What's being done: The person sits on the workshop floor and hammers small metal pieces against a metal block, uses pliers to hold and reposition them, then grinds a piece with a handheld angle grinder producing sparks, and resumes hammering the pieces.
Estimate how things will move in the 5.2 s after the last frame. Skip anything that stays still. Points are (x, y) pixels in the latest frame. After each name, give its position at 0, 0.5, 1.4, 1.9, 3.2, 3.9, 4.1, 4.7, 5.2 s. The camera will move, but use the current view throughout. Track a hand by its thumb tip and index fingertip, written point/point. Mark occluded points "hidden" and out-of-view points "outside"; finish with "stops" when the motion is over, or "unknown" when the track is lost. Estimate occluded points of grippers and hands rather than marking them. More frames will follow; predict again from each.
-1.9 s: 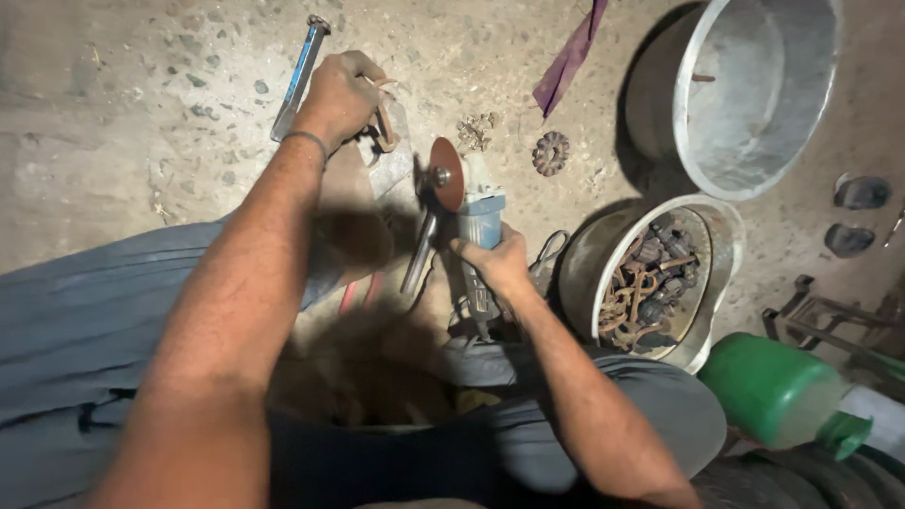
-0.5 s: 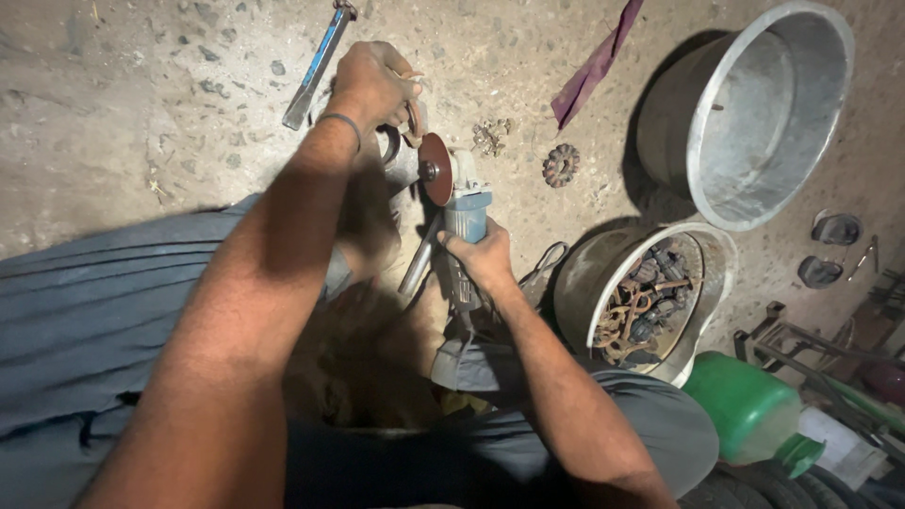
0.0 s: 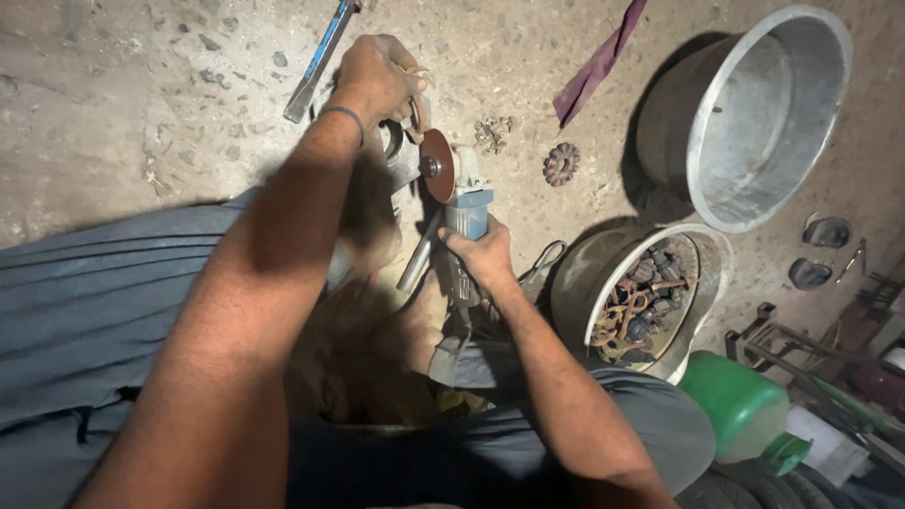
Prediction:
angle grinder with red disc: (467, 213) (461, 215) (459, 214) (459, 214) (474, 206) (493, 202) (499, 203) (501, 208) (535, 272)
bent copper metal piece: (417, 110) (414, 109) (416, 108) (413, 109) (412, 109) (397, 127) (397, 129) (460, 57) (478, 102)
left hand: (422, 82)/(415, 71) (420, 81)/(415, 72) (419, 80)/(414, 69) (419, 79)/(414, 70) (417, 79)/(406, 68) (396, 123)/(409, 96) (390, 115)/(404, 93) (454, 58)/(455, 57) (512, 55)/(472, 78)
right hand: (444, 232)/(459, 222) (439, 233)/(454, 223) (437, 233)/(451, 221) (436, 231)/(448, 219) (450, 224)/(462, 213) (469, 215)/(480, 209) (474, 217)/(483, 212) (476, 219)/(485, 209) (505, 284)/(517, 262)

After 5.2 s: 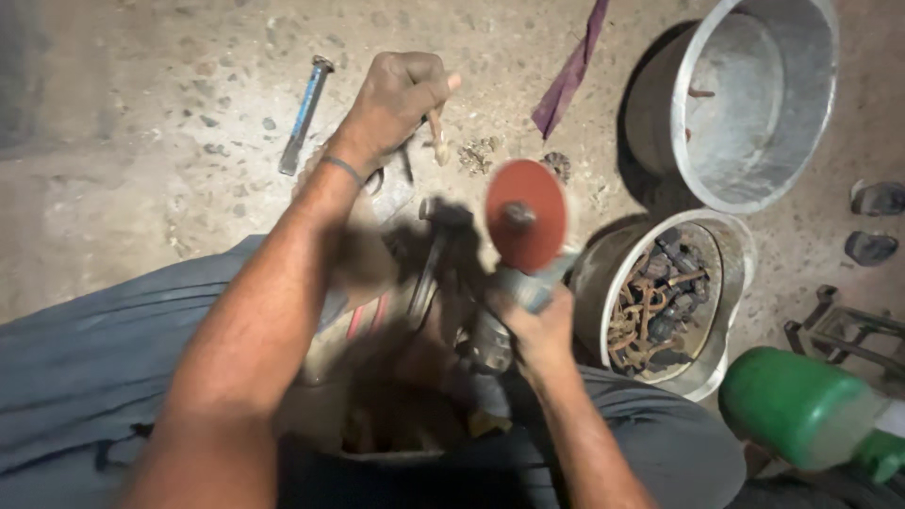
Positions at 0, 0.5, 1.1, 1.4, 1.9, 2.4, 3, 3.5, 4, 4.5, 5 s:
angle grinder with red disc: (520, 280) (510, 273) (508, 269) (506, 268) (505, 267) (502, 267) (502, 266) stops
bent copper metal piece: (436, 130) (441, 142) (450, 145) (451, 146) (449, 145) (446, 144) (446, 141) (444, 140) (448, 152) stops
left hand: (456, 83)/(428, 110) (474, 74)/(425, 110) (476, 78)/(428, 109) (478, 77)/(431, 109) (473, 76)/(437, 113) (467, 68)/(427, 114) (458, 68)/(421, 114) (450, 67)/(420, 112) (460, 83)/(431, 128) (455, 82)/(430, 128) (449, 75)/(424, 119)
right hand: (492, 295)/(503, 272) (475, 288)/(487, 267) (474, 284)/(485, 267) (474, 282)/(486, 267) (473, 282)/(485, 263) (471, 282)/(484, 265) (470, 282)/(483, 269) (468, 281)/(480, 267) (471, 277)/(485, 263) (469, 278)/(480, 263) (469, 279)/(478, 265)

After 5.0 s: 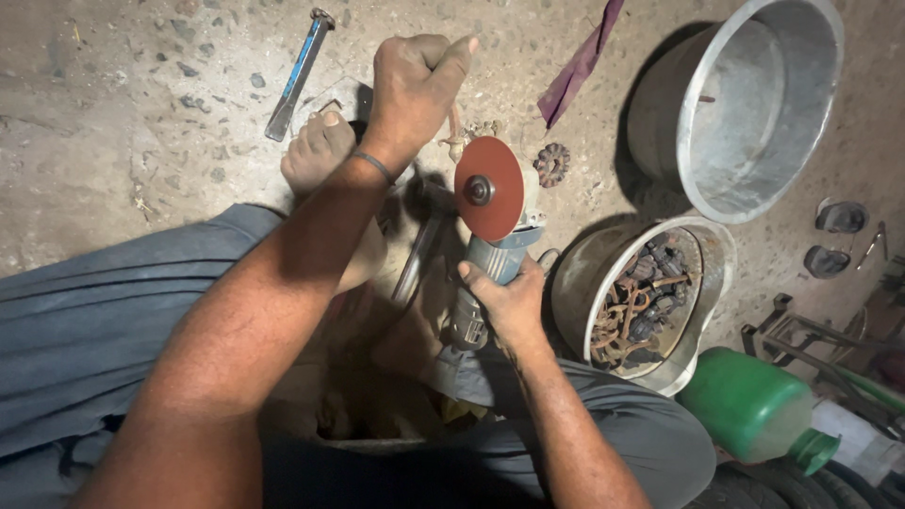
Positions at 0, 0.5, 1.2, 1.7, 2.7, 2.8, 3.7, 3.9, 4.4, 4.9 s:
angle grinder with red disc: (495, 252) (496, 251) (497, 253) (500, 250) (499, 251) (499, 251) (504, 251) (508, 246) (542, 235) (528, 241)
bent copper metal piece: (454, 127) (455, 133) (456, 140) (460, 147) (459, 144) (459, 144) (463, 145) (465, 151) (460, 126) (463, 137)
left hand: (468, 47)/(435, 93) (470, 51)/(438, 99) (470, 60)/(439, 106) (471, 67)/(448, 110) (460, 62)/(440, 105) (462, 66)/(443, 115) (466, 68)/(445, 118) (468, 81)/(458, 122) (478, 62)/(455, 100) (489, 83)/(455, 116)
right hand: (465, 268)/(475, 254) (465, 267)/(475, 254) (467, 267)/(476, 250) (471, 266)/(478, 253) (468, 265)/(474, 253) (470, 265)/(477, 253) (470, 265)/(477, 252) (478, 267)/(478, 256) (517, 247)/(516, 237) (504, 252)/(505, 242)

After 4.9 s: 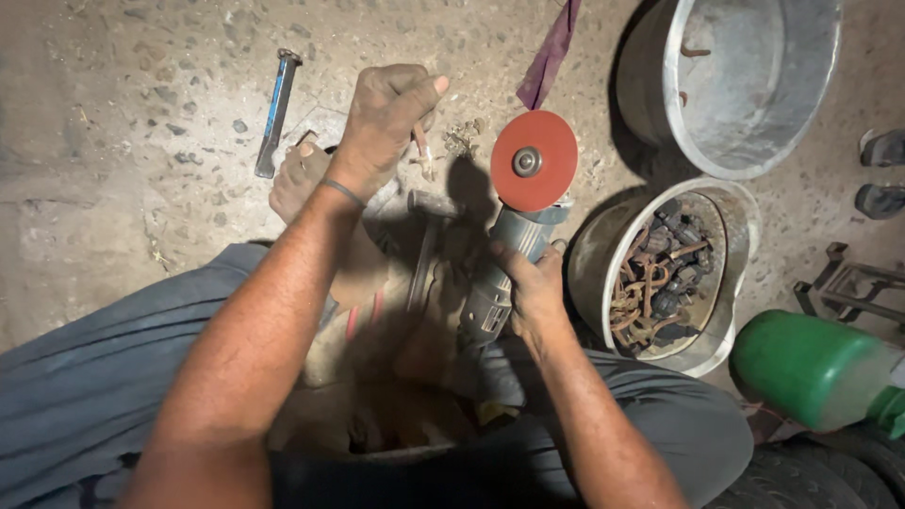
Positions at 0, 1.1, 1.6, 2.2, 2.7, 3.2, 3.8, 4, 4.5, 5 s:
angle grinder with red disc: (519, 233) (518, 236) (512, 236) (509, 201) (525, 188) (553, 223) (551, 219) (562, 204) (574, 201) (566, 195)
bent copper metal piece: (421, 144) (412, 149) (422, 146) (379, 105) (361, 124) (343, 142) stops
left hand: (440, 87)/(416, 124) (391, 110)/(392, 114) (402, 107)/(409, 118) (382, 87)/(352, 66) (349, 121)/(348, 112) (477, 308)/(497, 246) (505, 275)/(501, 240) (522, 262)/(516, 227) (521, 264)/(519, 222) (314, 172)/(303, 158)
right hand: (496, 247)/(498, 238) (497, 249)/(494, 240) (491, 248)/(488, 241) (487, 206)/(487, 198) (495, 191)/(493, 183) (508, 215)/(507, 213) (533, 201)/(518, 204) (551, 192)/(535, 195) (549, 194)/(557, 211) (537, 192)/(565, 205)

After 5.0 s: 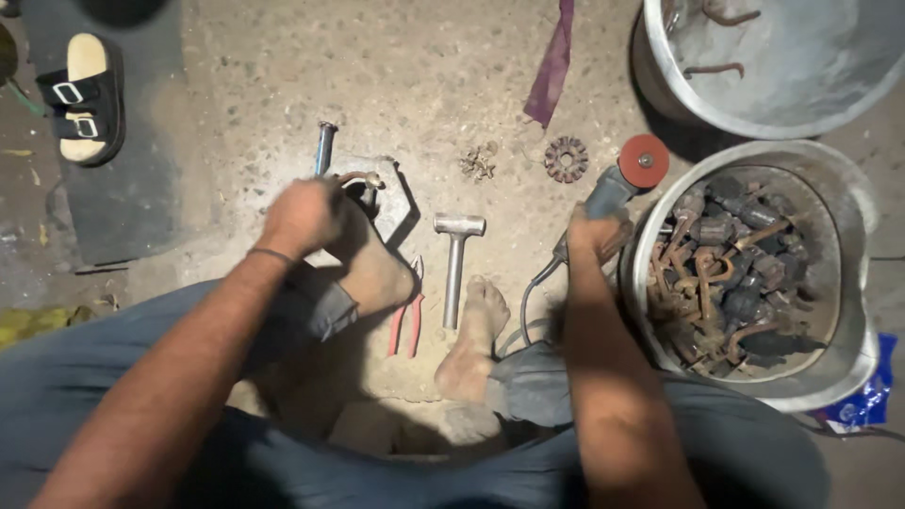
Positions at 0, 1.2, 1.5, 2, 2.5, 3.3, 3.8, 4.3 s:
angle grinder with red disc: (607, 198) (562, 211) stops
bent copper metal piece: (358, 178) (380, 170) (384, 179) (395, 170) (387, 165) (387, 177) stops
steel hammer: (455, 262) (455, 262) (453, 260) (460, 258) (474, 232) (440, 202) (425, 204) (419, 195)
left hand: (342, 208)/(335, 199) (374, 178)/(364, 174) (373, 191)/(378, 181) (397, 172)/(398, 169) (389, 170)/(392, 166) (380, 181)/(386, 181) (375, 182)/(384, 177) (378, 190)/(384, 184)
right hand: (578, 202)/(618, 211) (451, 247)/(465, 246) (438, 264)/(467, 259) (433, 259)/(462, 229) (465, 232)/(487, 233) (426, 194)/(427, 205) (409, 194)/(411, 213) (405, 195)/(404, 210)

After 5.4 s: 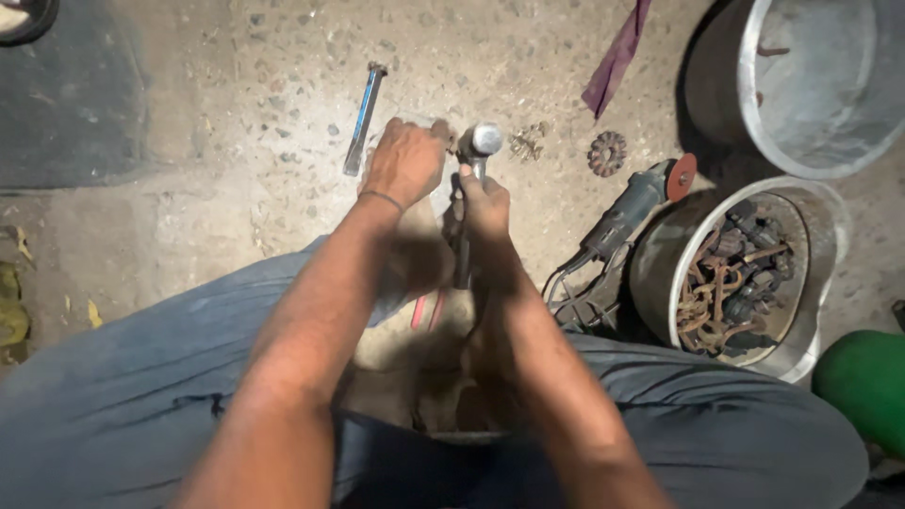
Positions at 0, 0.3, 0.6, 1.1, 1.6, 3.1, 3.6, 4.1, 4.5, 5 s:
steel hammer: (477, 175) (499, 161) (484, 152) (494, 155) (494, 161) (479, 182) (491, 239) (504, 244) (506, 218) (493, 168)
right hand: (465, 162)/(459, 183) (476, 148)/(467, 168) (473, 140)/(465, 161) (466, 149)/(463, 153) (475, 156)/(469, 176) (467, 169)/(463, 186) (479, 202)/(500, 200) (515, 197)/(529, 214) (495, 200)/(498, 211) (481, 161)/(478, 174)

